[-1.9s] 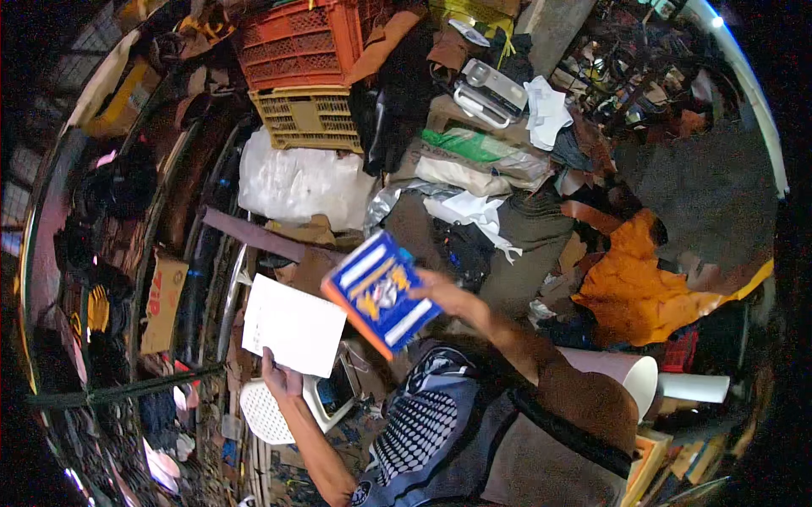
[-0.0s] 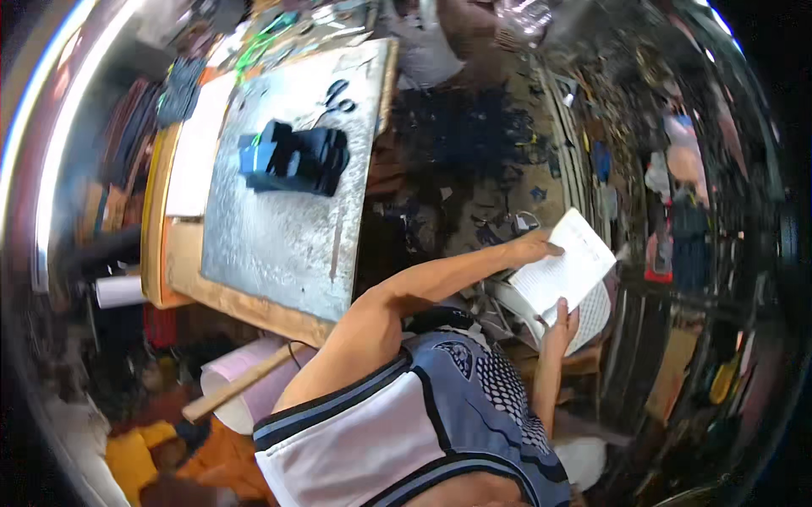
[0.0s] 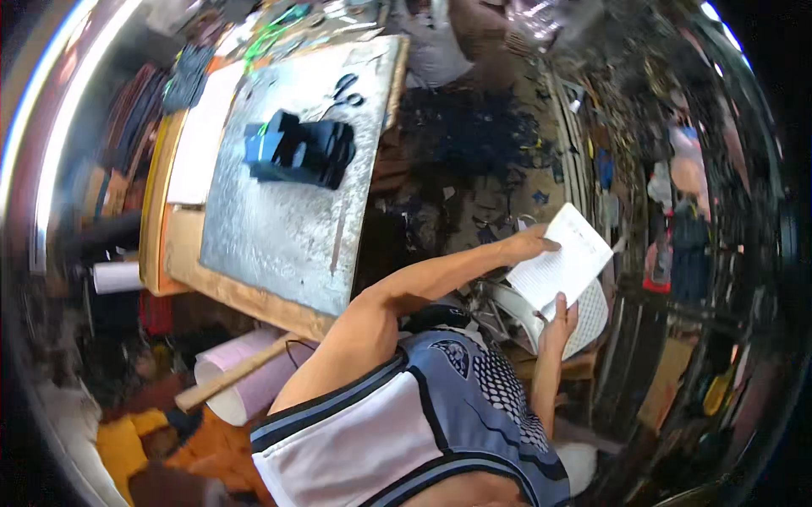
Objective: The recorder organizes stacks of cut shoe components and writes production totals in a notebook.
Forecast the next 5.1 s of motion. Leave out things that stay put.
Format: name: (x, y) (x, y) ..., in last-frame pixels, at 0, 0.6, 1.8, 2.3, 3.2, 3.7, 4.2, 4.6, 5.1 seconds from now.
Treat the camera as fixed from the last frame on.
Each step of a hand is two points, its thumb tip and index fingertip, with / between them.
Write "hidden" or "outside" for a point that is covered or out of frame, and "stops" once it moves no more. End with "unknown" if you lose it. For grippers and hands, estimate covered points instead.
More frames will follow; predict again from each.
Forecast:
white lined notebook: (561, 262) (406, 210) (329, 122) (241, 151) (318, 88) (313, 64) (303, 76) (307, 89) (306, 92)
bundle of navy shoe pieces tied with green string: (298, 151) (298, 151) (294, 160) (227, 190) (231, 171) stops
left hand: (560, 253)/(566, 241) (388, 210)/(390, 197) (272, 174)/(288, 168) (231, 192)/(240, 186) (315, 137)/(321, 147) (296, 125)/(301, 137) (288, 107)/(291, 115) (287, 130)/(289, 140) (284, 138)/(287, 148)
right hand: (563, 297)/(567, 289) (489, 221)/(485, 218) (332, 108)/(326, 117) (273, 137)/(270, 136) (347, 101)/(336, 109) (366, 91)/(370, 106) (389, 23)/(389, 27) (363, 4)/(353, 4) (348, 8)/(346, 9)

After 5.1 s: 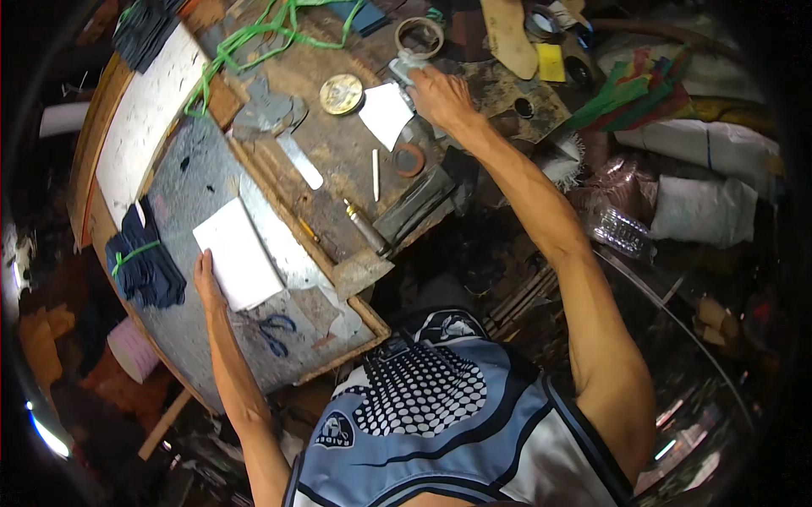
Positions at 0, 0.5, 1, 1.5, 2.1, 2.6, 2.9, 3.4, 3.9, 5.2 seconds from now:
small dark rectangular lighter: hidden (406, 74) (340, 121) (342, 129) stops
black zippered pencil case: hidden hidden hidden outside outside (224, 328) (229, 350) (244, 347) (249, 349) (244, 358)
left hand: (207, 253)/(211, 251) (210, 249)/(214, 248) (211, 249)/(217, 246) (208, 259)/(215, 254) (211, 256)/(211, 253) (222, 336)/(252, 282) (236, 349)/(249, 310) (261, 345)/(245, 320) (260, 350)/(246, 324) (248, 354)/(247, 330)
right hand: (416, 81)/(415, 73) (411, 90)/(421, 79) (377, 132)/(375, 130) outside outside (290, 361)/(270, 356) (278, 375)/(268, 359) (276, 350)/(271, 333) (272, 348)/(265, 322) (267, 354)/(257, 345)

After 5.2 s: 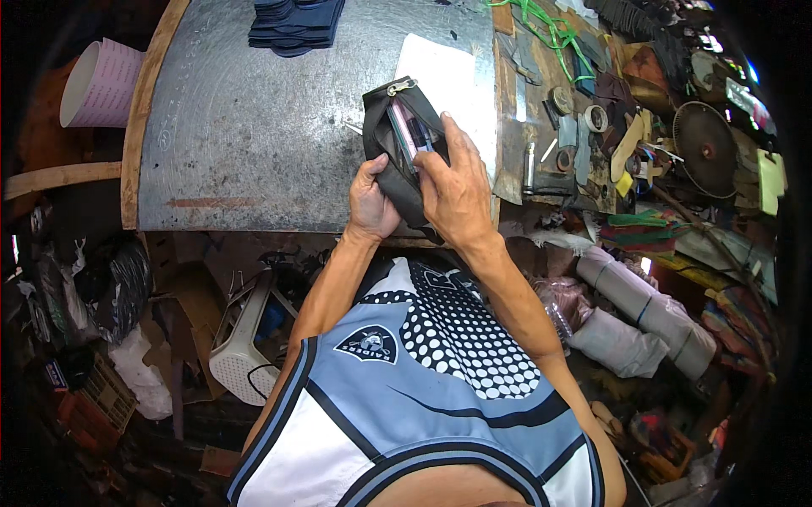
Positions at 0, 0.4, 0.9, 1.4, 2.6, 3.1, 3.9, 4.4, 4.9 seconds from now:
white lined notebook: (439, 81) (439, 81) (439, 81) (439, 81) (439, 81) (439, 81) (446, 100) (457, 97) (418, 98)
black zippered pencil case: (405, 151) (410, 156) (397, 157) (387, 148) outside outside stops
black pen: hidden hidden (408, 142) (416, 156) (510, 217) (508, 202) (500, 117) (502, 93) (499, 53)
left hand: (380, 155)/(409, 136) (381, 166)/(411, 152) (375, 153)/(402, 139) (363, 140)/(390, 128) outside (402, 57)/(402, 43) (415, 93)/(396, 74) (422, 94)/(401, 77) (389, 70)/(381, 60)
right hand: (427, 171)/(424, 155) (411, 170)/(425, 157) (424, 171)/(430, 172) (449, 179)/(458, 169) (515, 203)/(504, 181) (512, 198)/(492, 169) (487, 118)/(498, 105) (488, 96)/(487, 96) (489, 53)/(478, 54)

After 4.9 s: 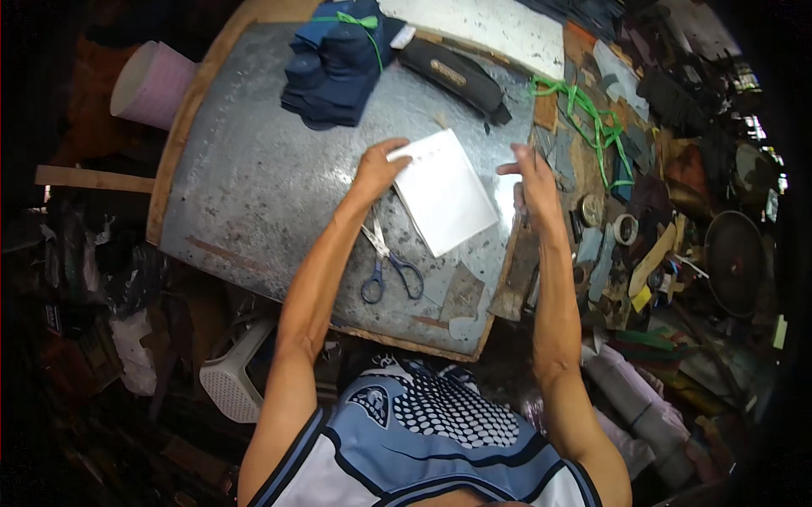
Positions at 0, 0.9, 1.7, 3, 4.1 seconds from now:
black pen: (532, 158) (475, 172) (456, 175) (454, 199) (447, 174)
left hand: (417, 158)/(412, 143) (392, 162)/(393, 145) unknown
right hand: (520, 159)/(510, 155) (450, 155)/(438, 154) (425, 171)/(426, 168) (428, 189)/(427, 181) (418, 175)/(419, 172)

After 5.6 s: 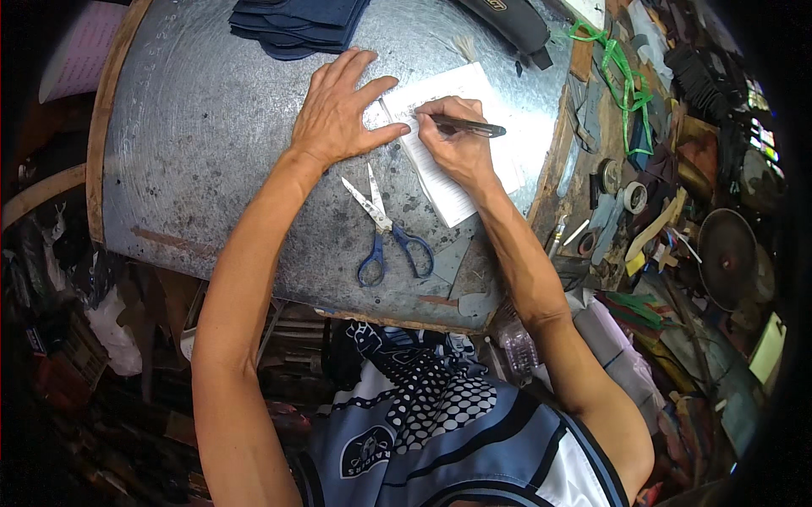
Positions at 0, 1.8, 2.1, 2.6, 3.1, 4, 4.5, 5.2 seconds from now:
black pen: (461, 123) (466, 124) (470, 123) (471, 121) (469, 142) (460, 136) (469, 133) (473, 132)
right hand: (420, 121)/(422, 116) (424, 120)/(427, 114) (426, 119)/(428, 114) (427, 117)/(430, 113) (434, 126)/(434, 112) (421, 125)/(422, 121) (427, 123)/(429, 120) (437, 120)/(441, 119)

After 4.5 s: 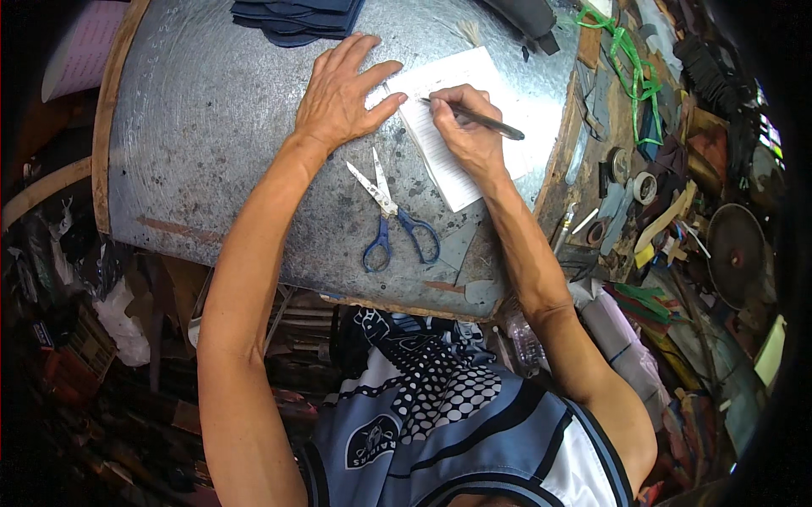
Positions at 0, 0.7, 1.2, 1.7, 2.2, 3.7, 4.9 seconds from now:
black pen: (475, 118) (479, 117) (477, 112) (479, 113) (478, 113) (480, 116) (490, 109)
right hand: (432, 108)/(433, 105) (442, 105)/(446, 104) (438, 105)/(441, 102) (441, 103)/(443, 101) (440, 103)/(443, 102) (444, 102)/(447, 101) (451, 99)/(451, 95)

